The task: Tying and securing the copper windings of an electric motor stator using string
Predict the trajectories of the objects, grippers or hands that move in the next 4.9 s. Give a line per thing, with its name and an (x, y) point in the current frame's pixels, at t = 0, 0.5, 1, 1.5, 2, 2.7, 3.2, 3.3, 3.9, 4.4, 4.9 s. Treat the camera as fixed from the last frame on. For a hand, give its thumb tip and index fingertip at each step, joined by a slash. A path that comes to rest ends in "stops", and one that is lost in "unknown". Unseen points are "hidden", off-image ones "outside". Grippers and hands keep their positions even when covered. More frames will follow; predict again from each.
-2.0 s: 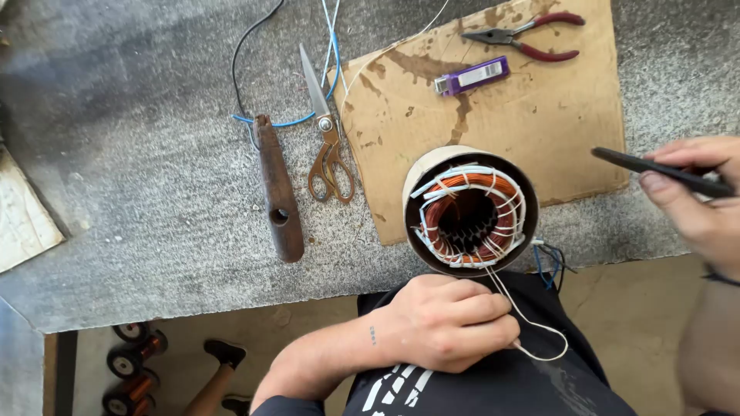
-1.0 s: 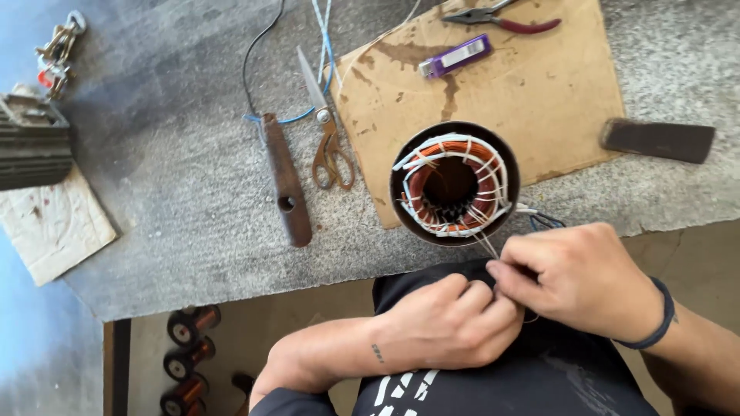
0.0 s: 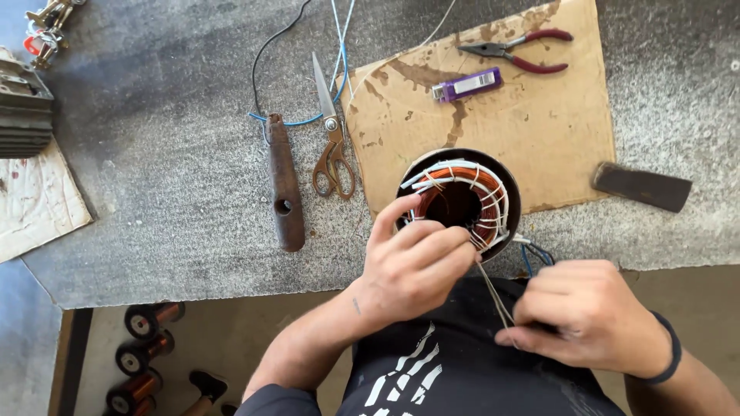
white lacing string: (499, 305) (505, 272) (466, 302) (470, 307) (470, 308) (520, 291) (522, 287) (531, 280) (529, 266) (487, 272) (507, 270)
left hand: (475, 249)/(466, 256) (468, 247)/(462, 245) (430, 255)/(434, 246) (432, 282)/(428, 259) (437, 294)/(432, 262) (441, 316)/(437, 264) (439, 310)/(437, 263) (440, 309)/(440, 263) (428, 290)/(434, 264) (430, 304)/(438, 265) (422, 277)/(426, 258)
right hand: (495, 338)/(530, 325) (519, 248)/(501, 243) (476, 262)/(474, 251) (494, 247)/(495, 236) (497, 247)/(496, 238) (497, 243)/(500, 236) (494, 244)/(496, 234) (493, 246)/(501, 235) (484, 234)/(487, 218) (439, 238)/(452, 243) (462, 248)/(470, 260)

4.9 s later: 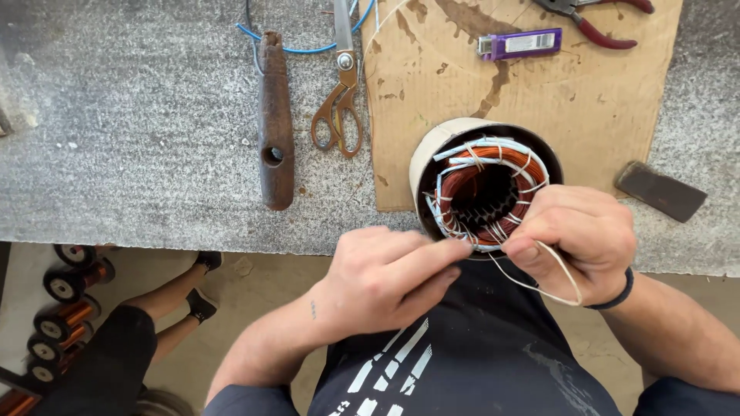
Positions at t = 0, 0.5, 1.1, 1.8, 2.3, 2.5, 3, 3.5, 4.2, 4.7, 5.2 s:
white lacing string: (564, 275) (568, 277) (585, 271) (571, 282) (511, 291) (501, 288) (499, 291) (522, 302) (500, 296) (492, 296) (509, 253)
left hand: (455, 265)/(464, 245) (502, 239)/(472, 247) (502, 255)/(507, 242) (513, 257)/(497, 260) (505, 287)/(517, 265) (484, 250)/(480, 243) (485, 248)/(481, 236) (497, 246)/(483, 241) stops
right hand: (517, 243)/(513, 253) (517, 249)/(517, 258) (535, 261)/(517, 259) (536, 278)/(518, 267) (516, 344)/(510, 308) (499, 346)/(508, 319) (498, 345)/(500, 320) (547, 319)/(548, 291) (509, 262)/(514, 256) (508, 264)/(514, 254) (522, 246)/(524, 248)

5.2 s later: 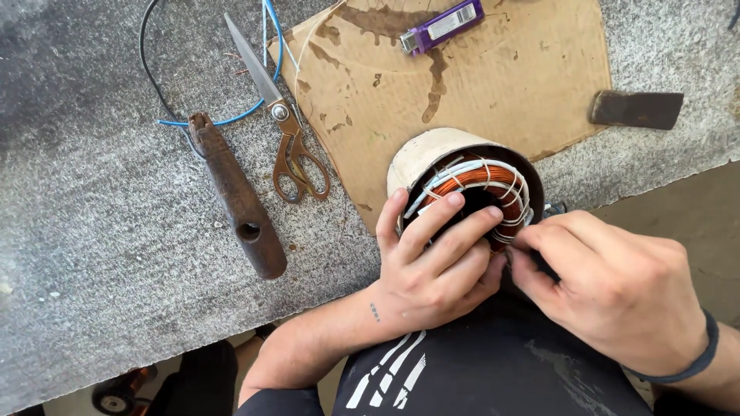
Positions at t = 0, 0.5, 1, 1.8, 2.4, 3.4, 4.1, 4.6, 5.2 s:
motor stator with copper windings: (466, 201) (467, 200) (473, 200) (475, 196) (478, 203) (487, 215) (481, 216) (479, 227) (450, 206)
white lacing string: (512, 252) (518, 258) (523, 264) (560, 281) (599, 265) (548, 326) (622, 387) (627, 278) (557, 203)
left hand: (500, 252)/(481, 254) (502, 251)/(485, 251) (507, 252)/(489, 245) (512, 251)/(491, 242) (514, 256)/(494, 247) (517, 291)/(503, 243) (517, 262)/(502, 250) (530, 267)/(499, 277) (514, 225)/(483, 244)
right hand: (522, 240)/(525, 242) (533, 262)/(541, 244) (535, 271)/(542, 273) (620, 315)/(570, 313) (659, 267)/(591, 287) (571, 372)/(493, 370) outside/(553, 415) (627, 247)/(634, 244) (488, 214)/(408, 154)

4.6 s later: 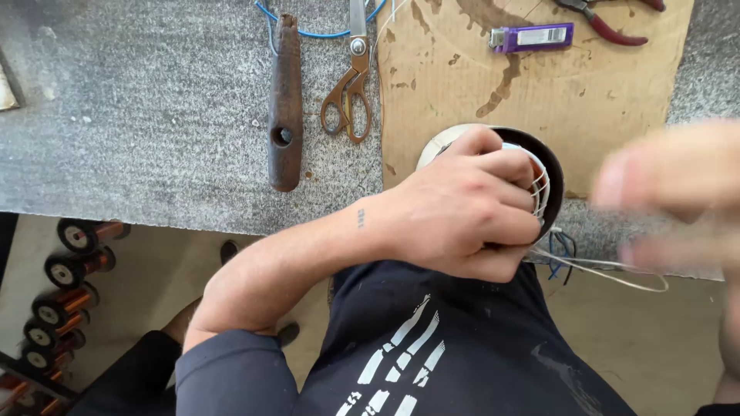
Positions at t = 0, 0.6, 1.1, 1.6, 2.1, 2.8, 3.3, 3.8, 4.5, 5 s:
motor stator with copper windings: (494, 188) (472, 175) (476, 171) (486, 166) (488, 166) (490, 166) (490, 162) (491, 163) (496, 173) (486, 170)
white lacing string: (607, 273) (575, 183) (568, 176) (558, 163) (545, 161) (520, 199) (496, 190) (501, 188) (499, 207) (549, 281)
left hand: (523, 240)/(492, 239) (528, 189)/(491, 206) (535, 178)/(489, 197) (538, 163)/(482, 180) (548, 164)/(493, 180) (495, 171)/(449, 194) (486, 159)/(438, 182) (480, 160)/(436, 182) (480, 173)/(433, 190) (580, 255)/(547, 233)
right hand: (616, 263)/(623, 257) (501, 199)/(456, 112) (506, 165)/(466, 132) (503, 184)/(468, 135) (495, 184)/(454, 116) (520, 253)/(506, 201) (502, 260)/(489, 195) (501, 237)/(493, 203) (495, 244)/(503, 207) (526, 209)/(528, 222)

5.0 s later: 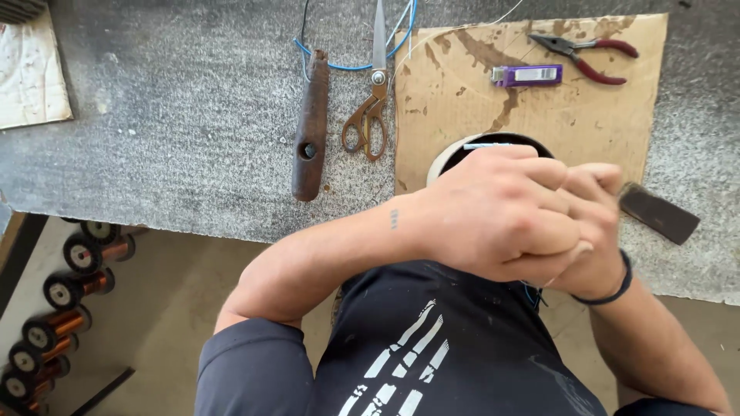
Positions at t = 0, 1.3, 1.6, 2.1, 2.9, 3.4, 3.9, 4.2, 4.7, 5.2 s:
white lacing string: (552, 278) (549, 316) (529, 321) (501, 311) (485, 296) (475, 290) (464, 304) (473, 295) (562, 271) (542, 269)
left hand: (578, 252)/(548, 239) (500, 242)/(491, 240) (499, 247)/(492, 241) (497, 243)/(495, 240) (497, 267)/(491, 241) (498, 270)/(492, 240) (494, 269)/(496, 240) (497, 270)/(495, 240) (499, 273)/(495, 241) (495, 270)/(489, 247)
right hand: (529, 222)/(531, 237) (513, 298)/(505, 271) (508, 315)/(507, 287) (514, 261)/(516, 251) (528, 229)/(532, 244) (513, 241)/(519, 247) (515, 257)/(512, 265) (505, 256)/(526, 253) (660, 333)/(578, 353) (591, 320)/(531, 302)

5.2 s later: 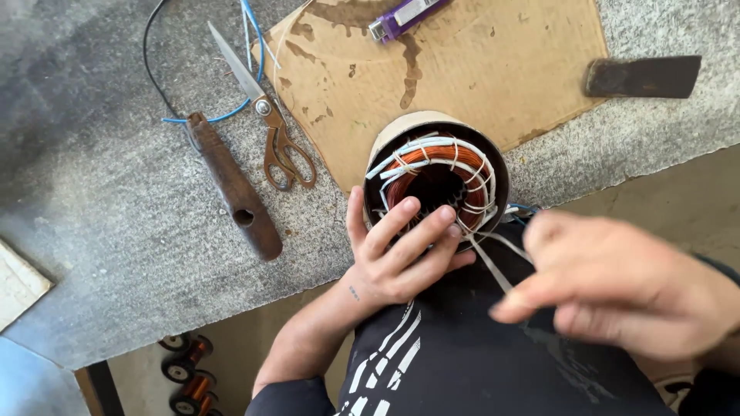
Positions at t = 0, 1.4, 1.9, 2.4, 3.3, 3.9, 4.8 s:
motor stator with copper windings: (436, 183) (417, 111) (407, 122) (413, 117) (426, 129) (423, 118) (485, 82)
white lacing string: (497, 272) (522, 257) (594, 104) (575, 78) (508, 93) (562, 175) (477, 147)
left hand: (473, 254)/(454, 236) (483, 230)/(495, 217) (523, 127)/(487, 143) (526, 104)/(495, 143) (524, 130)/(462, 165) (576, 231)/(589, 221) (489, 172)/(417, 177)
right hand: (566, 323)/(501, 312) (589, 320)/(552, 317) (467, 117)/(393, 33) (480, 90)/(402, 52) (451, 97)/(417, 69) (466, 127)/(398, 34) (630, 113)/(660, 16)

